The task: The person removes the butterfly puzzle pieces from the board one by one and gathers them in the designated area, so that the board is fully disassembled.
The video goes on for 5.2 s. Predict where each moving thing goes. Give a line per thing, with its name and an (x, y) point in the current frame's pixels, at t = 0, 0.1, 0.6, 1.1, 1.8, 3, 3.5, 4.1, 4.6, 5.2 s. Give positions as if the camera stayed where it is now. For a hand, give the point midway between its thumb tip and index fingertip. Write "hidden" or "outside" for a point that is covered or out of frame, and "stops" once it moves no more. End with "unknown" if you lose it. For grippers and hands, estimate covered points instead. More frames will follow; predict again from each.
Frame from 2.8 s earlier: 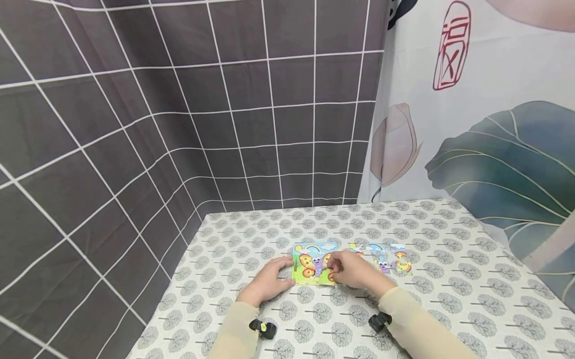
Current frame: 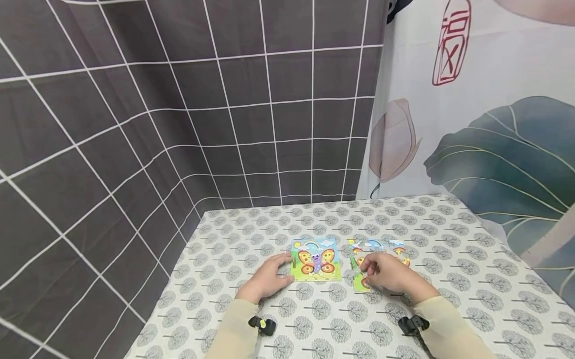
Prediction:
right hand: (368, 279) (367, 278) (353, 273) (336, 270) (318, 270) (320, 277) (320, 277) (320, 277) (323, 273) (325, 271)

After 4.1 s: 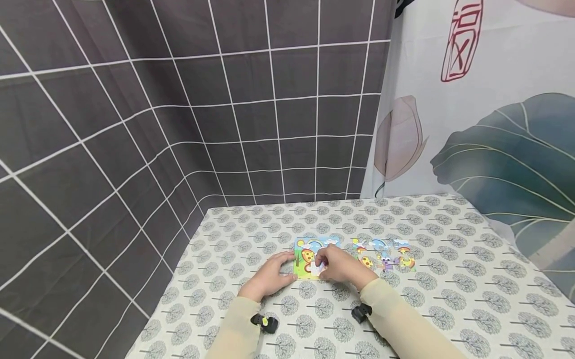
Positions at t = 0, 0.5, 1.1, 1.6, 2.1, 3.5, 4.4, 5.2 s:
puzzle piece with purple butterfly tail: (318, 269) (319, 268) (319, 266) (321, 264) (328, 263) (379, 275) (392, 284) (391, 284)
right hand: (323, 276) (327, 272) (328, 270) (329, 267) (336, 265) (390, 278) (404, 288) (401, 284)

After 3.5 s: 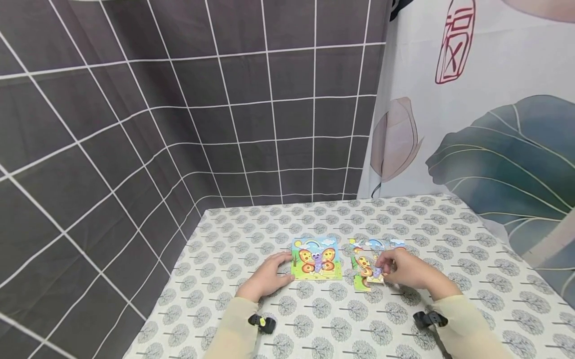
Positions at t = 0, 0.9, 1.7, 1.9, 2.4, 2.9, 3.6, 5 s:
puzzle piece with purple butterfly tail: (376, 274) (388, 283) stops
right hand: (386, 277) (401, 287) (397, 283) (387, 277) (353, 267) (334, 271) (336, 274) (339, 267)

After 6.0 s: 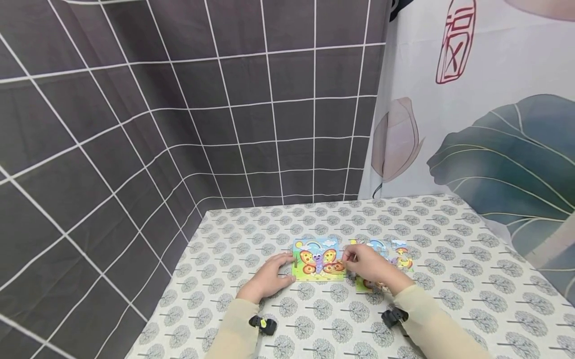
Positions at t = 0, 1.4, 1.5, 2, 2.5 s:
green corner puzzle piece with right wing tip: (338, 269) (394, 277) (397, 278) (410, 281) (415, 283)
right hand: (348, 267) (402, 273) (407, 274) (420, 278) (424, 279)

